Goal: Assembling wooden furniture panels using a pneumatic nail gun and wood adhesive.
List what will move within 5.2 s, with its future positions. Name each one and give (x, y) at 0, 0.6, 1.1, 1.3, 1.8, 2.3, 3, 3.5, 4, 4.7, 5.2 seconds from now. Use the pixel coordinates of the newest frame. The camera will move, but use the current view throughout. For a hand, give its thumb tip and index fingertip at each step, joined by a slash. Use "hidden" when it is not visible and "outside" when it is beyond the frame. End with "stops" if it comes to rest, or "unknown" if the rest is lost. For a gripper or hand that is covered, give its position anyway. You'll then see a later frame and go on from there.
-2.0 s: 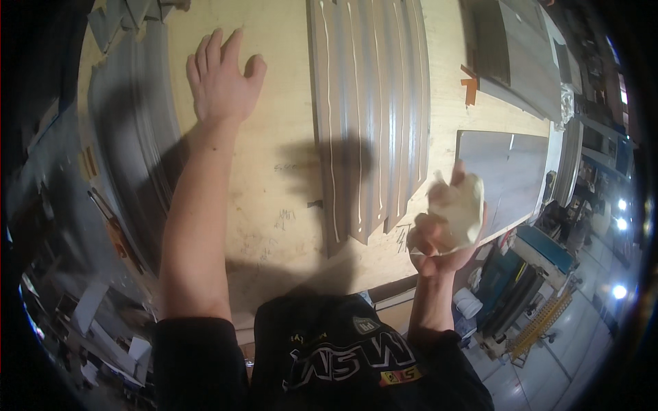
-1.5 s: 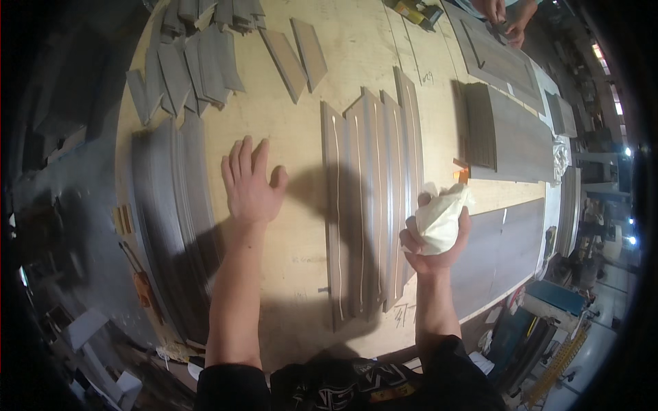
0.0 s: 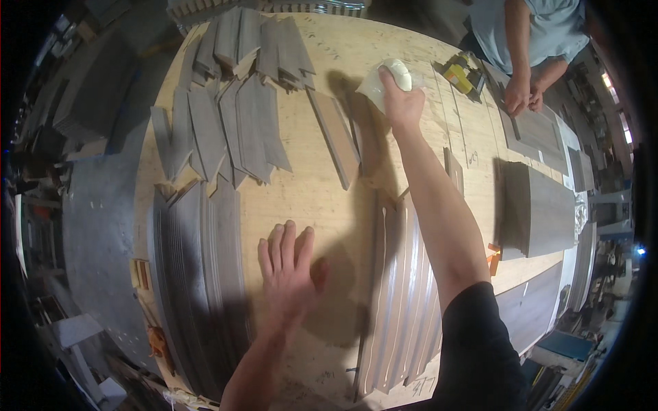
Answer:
plastic bag of white glue: (389, 82) (403, 105) (411, 143) (418, 140) (362, 85) (375, 101) (400, 156) (422, 353) (435, 402) outside outside
long gray mitered strip: (230, 272) (230, 272) (230, 272) (230, 272) (230, 272) (230, 272) (230, 272) (230, 272) (230, 272) (243, 274) (251, 288)
left hand: (323, 264)/(307, 232) (322, 263)/(308, 231) (324, 264)/(309, 231) (325, 262)/(310, 229) (324, 261)/(309, 231) (326, 261)/(311, 231) (326, 260)/(310, 228) (321, 251)/(306, 221) (339, 384)/(334, 364) (275, 344)/(245, 325) (296, 357)/(277, 337)
right hand: (381, 70)/(390, 74) (394, 94)/(401, 96) (398, 135)/(405, 134) (406, 131)/(412, 129) (350, 78)/(362, 83) (363, 94)/(373, 95) (389, 151)/(397, 148) (439, 341)/(418, 338) (458, 391)/(443, 389) (441, 405)/(426, 405) (443, 401)/(427, 400)

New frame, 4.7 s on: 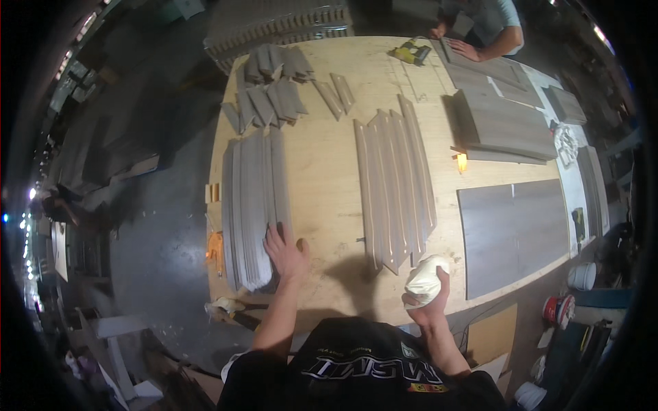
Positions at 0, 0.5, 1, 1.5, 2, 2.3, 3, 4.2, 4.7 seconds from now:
plastic bag of white glue: (426, 281) (423, 273) (453, 276) (436, 262) (443, 271) (461, 289) (501, 327) (485, 294) (478, 281)
long gray mitered strip: (280, 187) (285, 186) (288, 196) (292, 207) stops
bunch of three short mitered strips: hidden hidden (279, 95) (284, 92) (286, 131) (374, 269) (445, 278) stops
left hand: (302, 241)/(281, 225) (318, 245)/(303, 229) (298, 107)/(271, 98) (283, 104)/(271, 97) (298, 154)/(292, 142) (369, 295)/(362, 279) (426, 287)/(419, 284) (297, 260)/(289, 255) (278, 123)/(270, 120)
right hand: (440, 266)/(424, 264) (438, 258)/(422, 255) (469, 267)/(451, 261) (452, 253)/(435, 249) (458, 265)/(441, 259) (477, 277)/(462, 273) (515, 318)/(505, 316) (500, 280)/(490, 277) (494, 274)/(482, 260)

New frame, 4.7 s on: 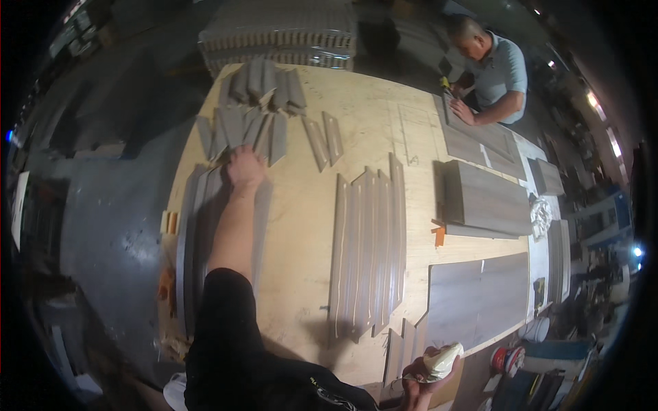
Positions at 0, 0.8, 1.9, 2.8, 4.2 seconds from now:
plastic bag of white glue: (441, 362) (450, 377) (449, 382) (449, 388) (441, 322)
short mitered wood strip: (255, 134) (363, 361) (370, 356) stops
group of three long glue-lined strips: (353, 255) (353, 255) (359, 225) (369, 188) (369, 188)
left hand: (259, 157)/(249, 151) (341, 380)/(339, 377) (366, 313)/(354, 277) (400, 321)/(413, 286) unknown
right hand: (458, 356)/(449, 345) (465, 370)/(462, 361) (461, 377)/(458, 367) (461, 389)/(459, 375) (441, 317)/(440, 315)

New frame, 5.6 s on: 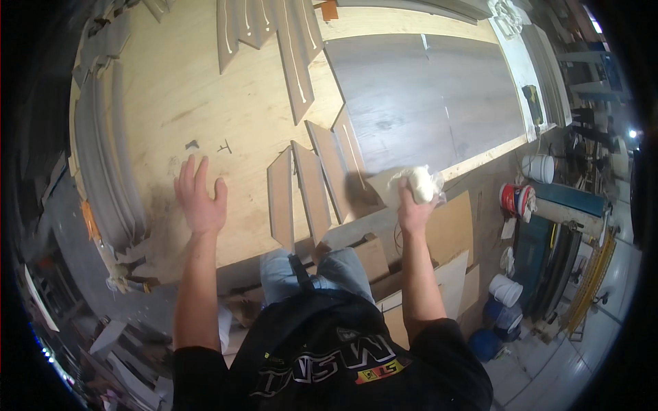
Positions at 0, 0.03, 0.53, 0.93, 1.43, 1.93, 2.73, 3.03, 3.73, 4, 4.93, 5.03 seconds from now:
plastic bag of white glue: (409, 184) (408, 181) (360, 134) (379, 182) (389, 200) (336, 159) (354, 228) (366, 218) (309, 189) (313, 222) (303, 191) (311, 195)
right hand: (390, 183)/(398, 178) (391, 179)/(398, 174) (349, 130)/(358, 127) (367, 177)/(378, 172) (374, 198)/(382, 191) (329, 155)/(338, 149) (343, 228)/(355, 217) (357, 209)/(364, 201) (306, 179)/(320, 173) (311, 214)/(327, 205) (304, 183)/(314, 177) (310, 187)/(321, 181)

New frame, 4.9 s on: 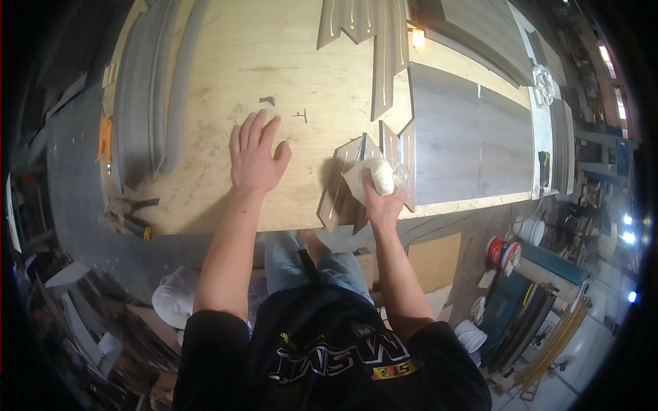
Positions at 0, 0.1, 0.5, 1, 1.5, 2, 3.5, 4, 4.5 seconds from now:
plastic bag of white glue: (373, 178) (379, 184) (408, 205) (246, 213) (181, 179) (171, 184) stops
gray wood-grain panel: (483, 31) (483, 31) (483, 31) (483, 31) (483, 31) (483, 31) (495, 47) (505, 147) (481, 145)
right hand: (364, 173)/(370, 172) (368, 179)/(375, 177) (425, 197)/(415, 183) (274, 187)/(253, 181) (214, 170)/(214, 143) (339, 261)/(341, 245) (507, 176)/(503, 168) (511, 179)/(503, 183) (510, 163)/(516, 158)

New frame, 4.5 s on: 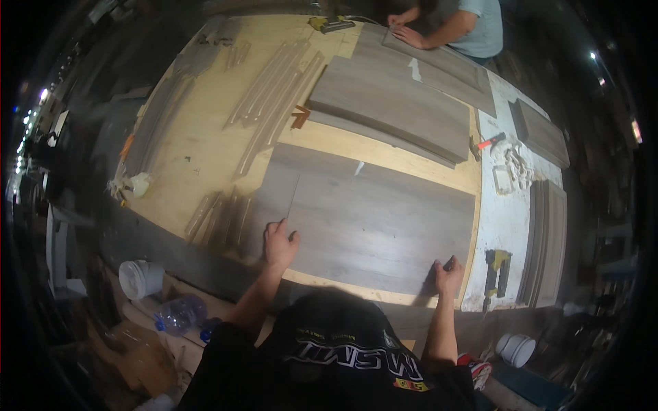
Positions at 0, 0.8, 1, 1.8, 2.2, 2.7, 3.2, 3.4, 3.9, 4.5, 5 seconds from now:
long glue-lined mitered strip: (269, 118) (272, 111) (285, 132) (372, 194) (400, 209) (403, 204) (407, 204) (407, 205) (396, 206) (378, 205) (375, 208)
left hand: (296, 234)/(284, 220) (250, 169)/(241, 167) (273, 202)/(273, 198) (354, 254)/(369, 232) (337, 217)/(349, 196) (341, 209)/(349, 190) (339, 207)/(347, 189) (343, 205)/(351, 188) (329, 194)/(327, 173) (301, 185)/(292, 177) (297, 186)/(288, 181)
right hand: (438, 262)/(455, 257) (388, 253)/(402, 240) (331, 225)/(344, 210) (402, 248)/(412, 225) (410, 230)/(418, 211) (450, 223)/(455, 220) (449, 224)/(455, 220) (451, 224)/(455, 222) (457, 224)/(459, 222) (458, 224)/(460, 223) (456, 227)/(457, 227)

